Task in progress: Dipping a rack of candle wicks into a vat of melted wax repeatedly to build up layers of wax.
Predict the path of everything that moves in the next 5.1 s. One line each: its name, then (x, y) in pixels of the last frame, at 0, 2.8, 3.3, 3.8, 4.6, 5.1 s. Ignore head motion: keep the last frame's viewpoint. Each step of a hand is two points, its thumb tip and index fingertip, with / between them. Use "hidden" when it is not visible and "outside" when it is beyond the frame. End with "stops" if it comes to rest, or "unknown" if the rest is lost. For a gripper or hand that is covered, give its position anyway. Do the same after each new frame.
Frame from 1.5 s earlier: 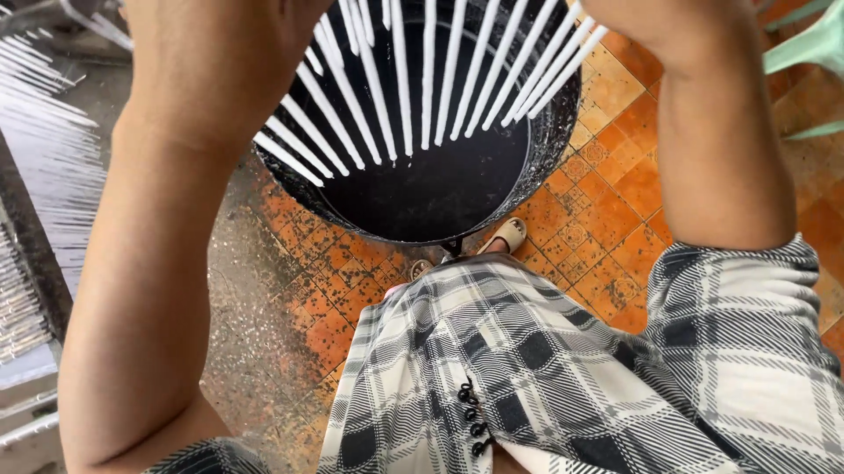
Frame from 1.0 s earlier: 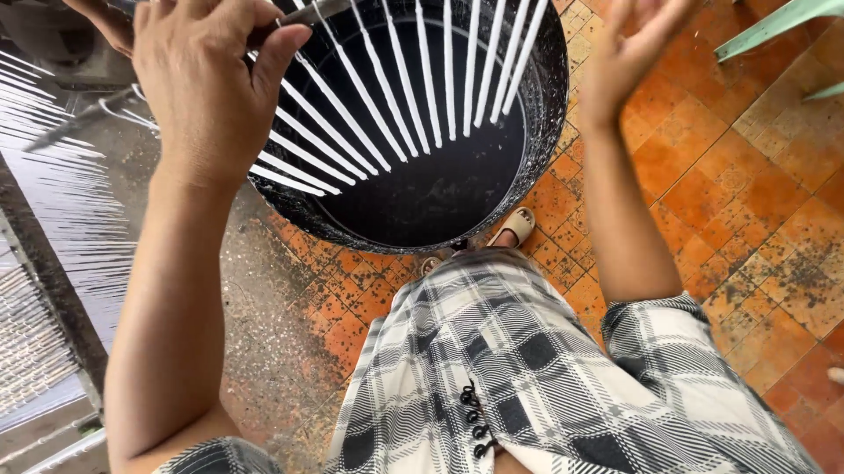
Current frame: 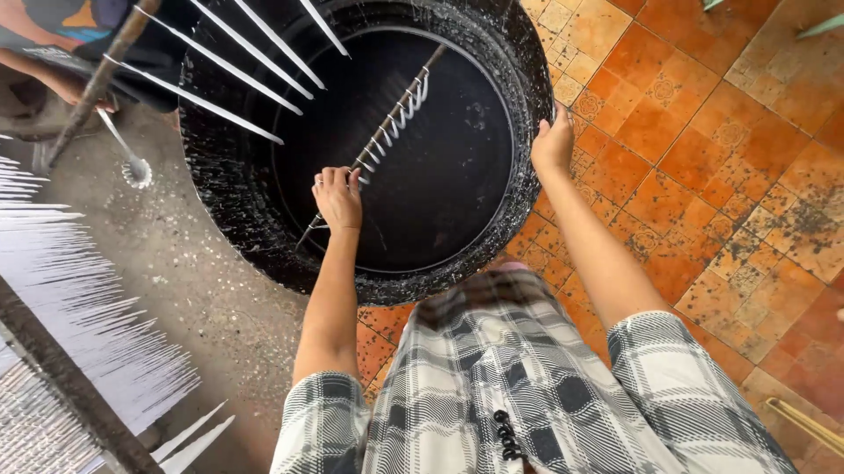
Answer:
wooden rod with a long row of white candles: (380, 142) hidden hidden (317, 170) (338, 131) (356, 146)
right hand: (544, 125)/(554, 107) (550, 104)/(558, 89) (548, 107)/(558, 89) (542, 125)/(554, 96) (533, 120)/(546, 105) (536, 119)/(547, 101)

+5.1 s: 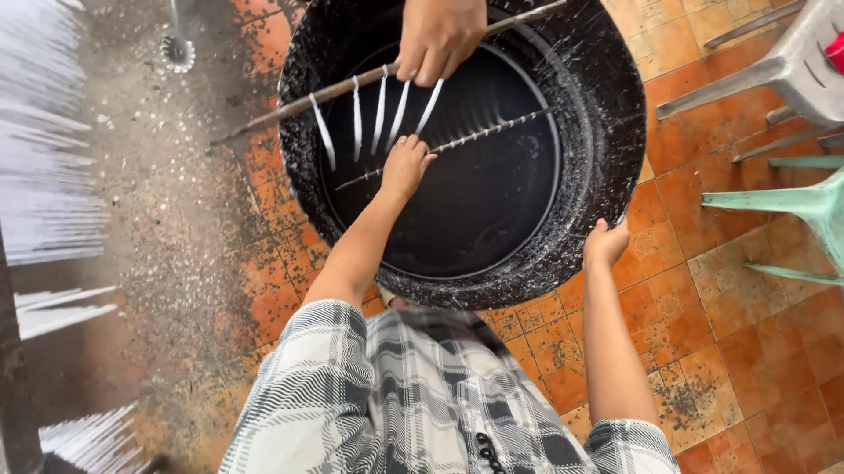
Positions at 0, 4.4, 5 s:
wooden rod with a long row of white candles: (448, 146) hidden (467, 110)

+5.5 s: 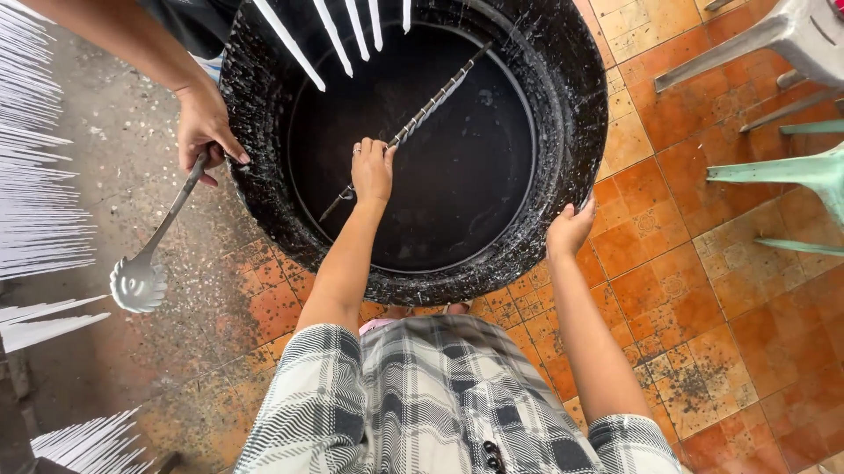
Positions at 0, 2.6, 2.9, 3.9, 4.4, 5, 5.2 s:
wooden rod with a long row of white candles: (406, 133) hidden hidden (517, 248) (511, 243) stops
right hand: (570, 206)/(589, 194) (569, 215)/(591, 196) (576, 219)/(594, 199) stops

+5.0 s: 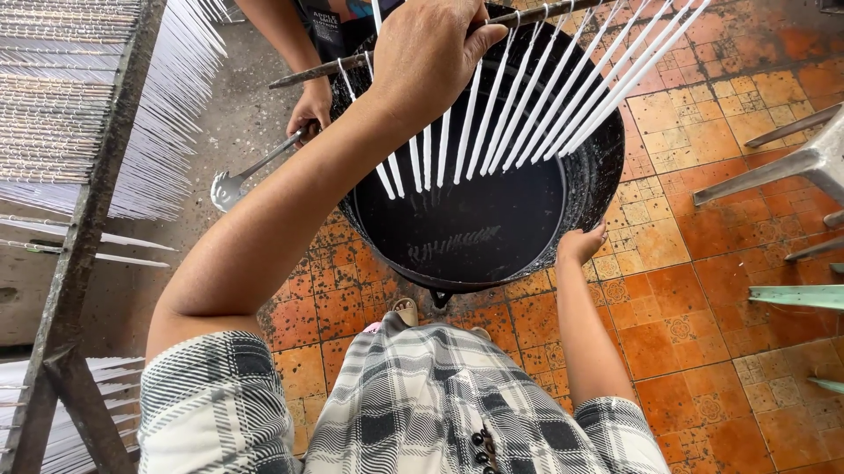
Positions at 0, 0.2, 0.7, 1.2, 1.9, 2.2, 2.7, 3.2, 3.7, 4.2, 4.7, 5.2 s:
wooden rod with a long row of white candles: (501, 79) (502, 79) (501, 79) (500, 82) (500, 83) (506, 115) (498, 160) (501, 137) (499, 124) (502, 119) (495, 105) (473, 90)
left hand: (499, 28)/(470, 37) (500, 27)/(471, 34) (498, 31)/(478, 34) (501, 29)/(477, 29) (503, 33)/(469, 38) (490, 96)/(468, 95) (483, 152)/(467, 155) (485, 128)/(466, 126) (481, 111)/(463, 111) (482, 105)/(461, 106) (477, 87)/(456, 88) (463, 54)/(441, 58)

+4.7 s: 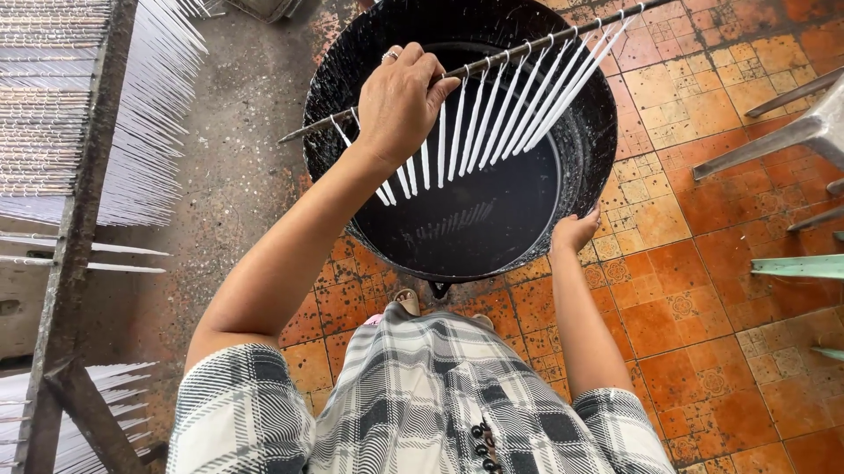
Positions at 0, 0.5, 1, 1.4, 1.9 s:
wooden rod with a long row of white candles: (477, 99) (454, 84) (431, 69) (419, 62) (429, 90)
left hand: (457, 80)/(435, 83) (441, 46)/(419, 52) unknown

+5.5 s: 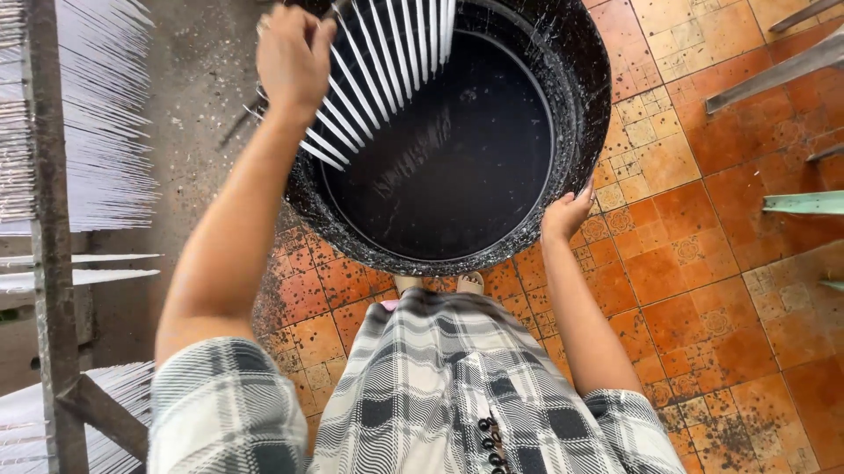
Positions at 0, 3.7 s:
wooden rod with a long row of white candles: (363, 59) (411, 72)
left hand: (329, 22)/(316, 38) (379, 45)/(346, 55)

